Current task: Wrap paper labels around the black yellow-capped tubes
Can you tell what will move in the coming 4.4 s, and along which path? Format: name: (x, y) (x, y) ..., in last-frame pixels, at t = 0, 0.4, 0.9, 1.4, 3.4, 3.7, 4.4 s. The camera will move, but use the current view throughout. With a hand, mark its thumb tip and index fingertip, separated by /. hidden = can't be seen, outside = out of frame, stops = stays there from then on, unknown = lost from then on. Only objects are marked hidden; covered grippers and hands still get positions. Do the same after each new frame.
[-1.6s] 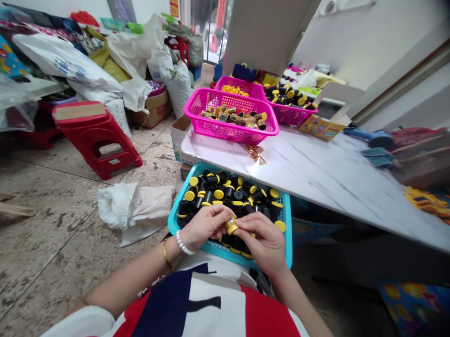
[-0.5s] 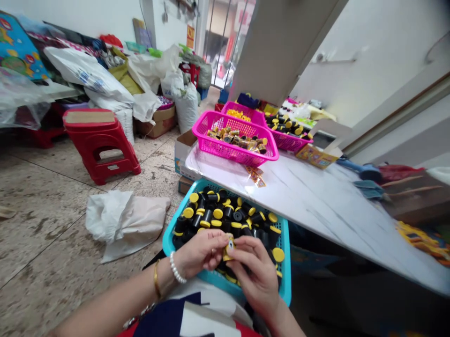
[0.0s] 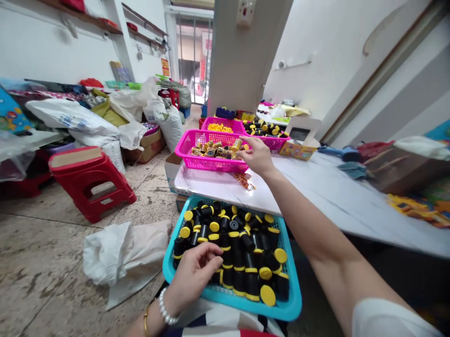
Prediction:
printed label sleeve: hidden hidden (248, 183) (237, 197) hidden (261, 249) (236, 252)
left hand: (221, 257)/(222, 255) (202, 234)/(203, 232) (220, 241)/(220, 241) (220, 218)/(221, 222) unknown
right hand: (239, 154)/(238, 143) (213, 225)/(213, 221) (250, 185)/(248, 185) (246, 199)/(242, 199) unknown

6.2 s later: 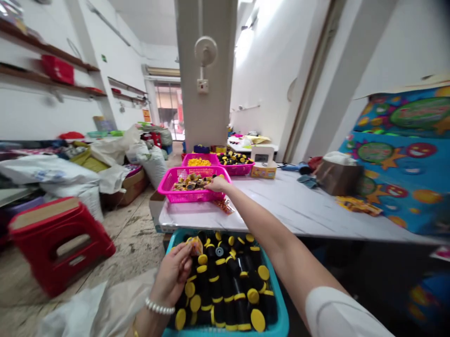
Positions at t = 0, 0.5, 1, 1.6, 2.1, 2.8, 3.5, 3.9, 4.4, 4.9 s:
printed label sleeve: (195, 245) (198, 224) (204, 233) (201, 241) (194, 263) (197, 260) (207, 260) (208, 264) (208, 263) (202, 258)
labeled yellow-capped tube: hidden (208, 215) (235, 222) hidden hidden hidden hidden hidden hidden hidden
black yellow-capped tube: hidden hidden hidden hidden hidden hidden (222, 266) (235, 267) (225, 277) (224, 270)
left hand: (196, 243)/(194, 245) (194, 223)/(195, 223) (203, 234)/(202, 232) (199, 240)/(198, 241) (189, 264)/(192, 262) (194, 260)/(193, 260) (205, 257)/(205, 258) (206, 259)/(206, 261) (206, 260)/(206, 261) (201, 255)/(199, 256)

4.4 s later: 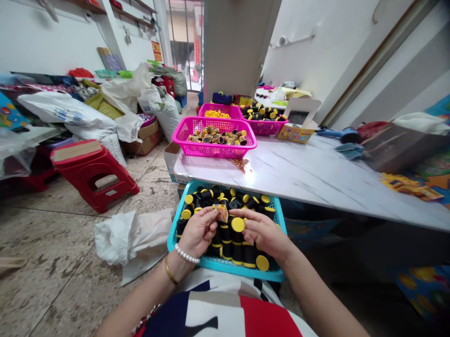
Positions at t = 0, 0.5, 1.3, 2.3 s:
black yellow-capped tube: (238, 227) (237, 222) (237, 212) (238, 223)
left hand: (221, 210)/(219, 211) (216, 206)/(213, 206) (223, 209)/(222, 208) (228, 217)/(225, 209)
right hand: (241, 219)/(231, 213) (224, 252)/(214, 251) (239, 213)/(237, 204) (237, 228)/(240, 219)

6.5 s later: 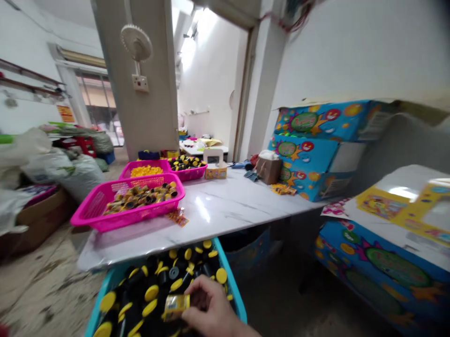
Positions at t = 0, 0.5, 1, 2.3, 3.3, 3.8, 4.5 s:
printed label sleeve: (175, 306) (172, 302) (172, 319) (159, 238) hidden hidden hidden
black yellow-capped tube: (177, 305) (174, 302) (174, 317) (159, 238) hidden hidden hidden
printed label sleeve: hidden hidden hidden hidden hidden (177, 221) (168, 288)
right hand: (181, 314)/(185, 296) (186, 311)/(181, 295) (183, 327)/(180, 305) (162, 241)/(158, 240) (174, 234)/(173, 237) (181, 222)/(181, 224) (167, 273)/(177, 293)

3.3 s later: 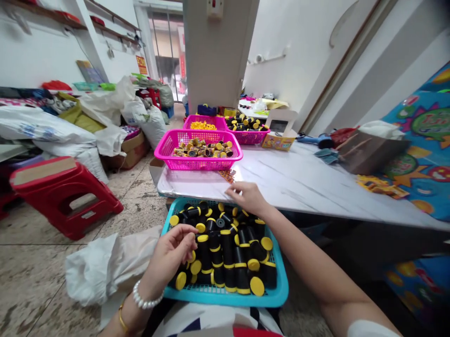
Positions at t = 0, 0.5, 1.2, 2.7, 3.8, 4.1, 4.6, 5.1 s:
printed label sleeve: hidden (231, 182) (221, 234) (205, 239) (200, 233) (205, 230) stops
black yellow-capped tube: hidden hidden hidden hidden hidden (230, 229) (220, 228) (218, 230)
left hand: (197, 233)/(197, 234) (206, 224)/(207, 225) (202, 231)/(207, 238) (210, 243)/(212, 247) (197, 230)/(202, 235) (198, 222)/(203, 233) (201, 221)/(205, 232) (201, 224)/(207, 231)
right hand: (226, 192)/(225, 194) (235, 184)/(234, 186) (222, 222)/(228, 241) (212, 234)/(219, 251) (239, 244)/(227, 233) (232, 232)/(232, 222) (221, 230)/(221, 222) (220, 231)/(220, 227)

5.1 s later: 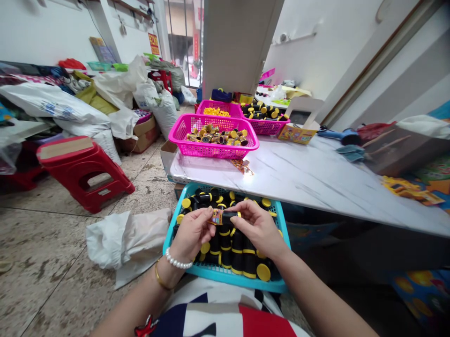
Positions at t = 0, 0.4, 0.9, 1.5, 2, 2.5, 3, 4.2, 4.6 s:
printed label sleeve: (217, 217) (219, 218) (219, 221) (224, 222) (225, 222) (230, 226) (227, 222) hidden hidden
black yellow-capped tube: (231, 216) (232, 218) (230, 223) (226, 223) (227, 223) (233, 229) (228, 224) hidden hidden
left hand: (215, 209)/(219, 216) (216, 212)/(219, 216) (223, 225)/(222, 215) (232, 228)/(230, 220) (233, 225)/(233, 217) (229, 217)/(231, 228) (225, 212)/(229, 228) (203, 229)/(205, 231) (217, 227)/(217, 230)
right hand: (233, 217)/(232, 213) (234, 219)/(235, 214) (233, 229)/(232, 219) (234, 232)/(234, 221) (233, 221)/(231, 224) (236, 231)/(236, 224) (233, 227)/(232, 227) (229, 219)/(225, 216) (248, 174)/(245, 173)

